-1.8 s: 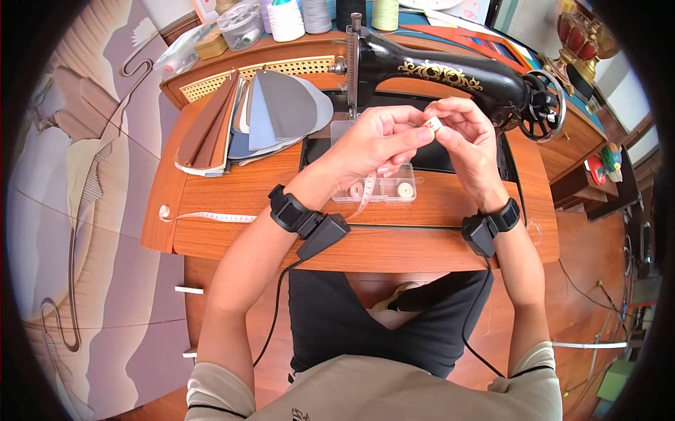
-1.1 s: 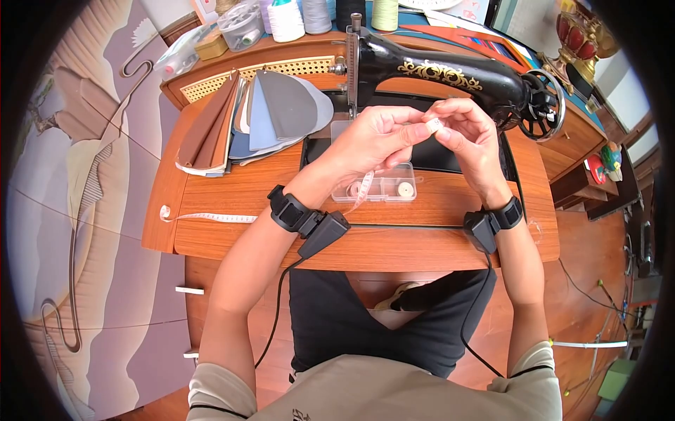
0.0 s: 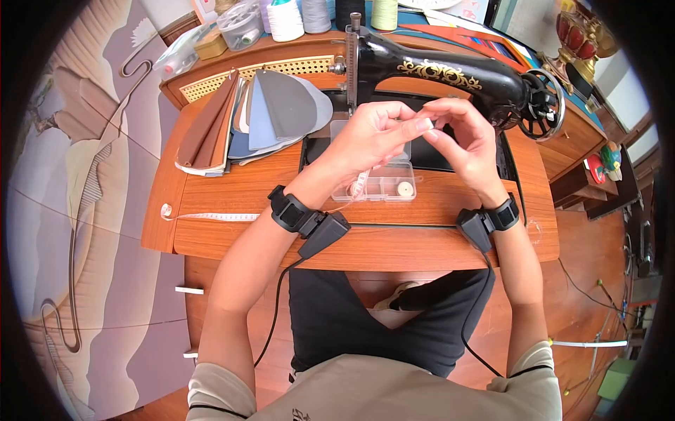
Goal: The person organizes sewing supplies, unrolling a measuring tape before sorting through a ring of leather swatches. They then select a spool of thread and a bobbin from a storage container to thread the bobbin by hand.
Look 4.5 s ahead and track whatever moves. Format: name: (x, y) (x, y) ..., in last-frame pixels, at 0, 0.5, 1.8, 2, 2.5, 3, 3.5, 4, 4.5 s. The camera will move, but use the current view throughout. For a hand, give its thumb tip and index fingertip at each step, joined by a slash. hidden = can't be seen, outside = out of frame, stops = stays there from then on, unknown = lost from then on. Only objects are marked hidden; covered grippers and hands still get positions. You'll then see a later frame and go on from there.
right hand: (428, 134)/(428, 111) (432, 136)/(430, 110) (429, 130)/(428, 99) (430, 131)/(429, 103) (429, 129)/(429, 108) (434, 128)/(433, 101) (423, 136)/(422, 114) (426, 131)/(423, 107) (436, 126)/(441, 102)

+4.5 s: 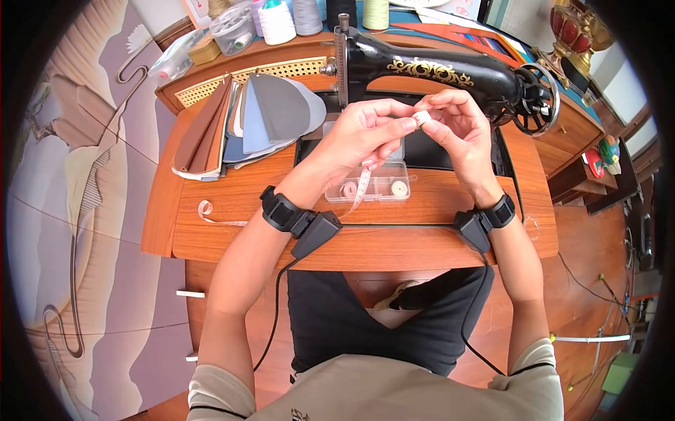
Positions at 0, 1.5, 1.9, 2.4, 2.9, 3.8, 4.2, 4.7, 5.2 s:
left hand: (415, 119)/(420, 123) (414, 120)/(410, 130) (414, 118)/(419, 125) (414, 121)/(412, 128) (413, 121)/(410, 125) (415, 120)/(421, 123) (414, 122)/(412, 128) (417, 121)/(416, 129) (413, 122)/(406, 130)
right hand: (426, 124)/(431, 100) (420, 130)/(415, 107) (423, 126)/(416, 100) (415, 135)/(411, 108) (418, 130)/(415, 100) (422, 129)/(425, 102) (421, 130)/(423, 99) (427, 126)/(429, 102) (413, 133)/(410, 106)

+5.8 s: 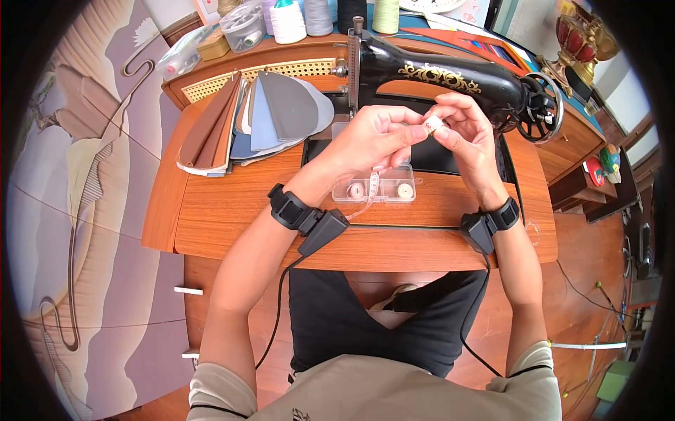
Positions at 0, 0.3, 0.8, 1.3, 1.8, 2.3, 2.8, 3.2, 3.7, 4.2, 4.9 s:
left hand: (429, 130)/(430, 134) (426, 126)/(430, 132) (422, 127)/(415, 133) (425, 123)/(424, 129) (425, 127)/(423, 134) (424, 128)/(418, 135) (423, 122)/(418, 126) (419, 118)/(415, 127) (423, 119)/(425, 131) (423, 120)/(417, 134) (423, 121)/(422, 136)
right hand: (436, 131)/(437, 99) (434, 131)/(435, 100) (428, 134)/(428, 104) (433, 128)/(436, 105) (434, 132)/(438, 110) (429, 134)/(432, 110) (431, 127)/(431, 104) (431, 128)/(428, 108) (431, 128)/(428, 107) (427, 135)/(424, 116) (430, 134)/(428, 119)

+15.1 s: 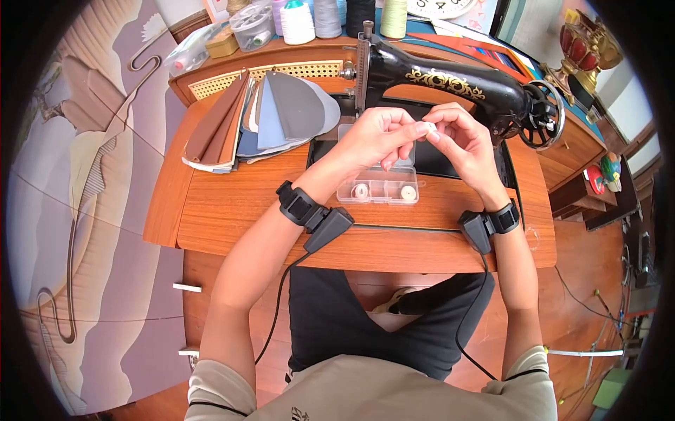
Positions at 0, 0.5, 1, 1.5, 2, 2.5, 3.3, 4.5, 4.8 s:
white measuring tape: (429, 127) (427, 129) (426, 136) (422, 134) (427, 126) (427, 126) (429, 126) (415, 134) (416, 138)
left hand: (427, 124)/(419, 141) (425, 118)/(420, 145) (427, 123)/(412, 147) (424, 119)/(415, 142) (419, 113)/(418, 137) (418, 116)/(416, 138) (424, 122)/(419, 142) (412, 108)/(402, 148) (415, 117)/(405, 150)
right hand: (431, 134)/(429, 121) (434, 134)/(429, 122) (429, 141)/(425, 131) (427, 137)/(421, 122) (436, 127)/(429, 118) (427, 134)/(425, 116) (433, 129)/(427, 114) (418, 147)/(421, 122) (417, 147)/(422, 130)

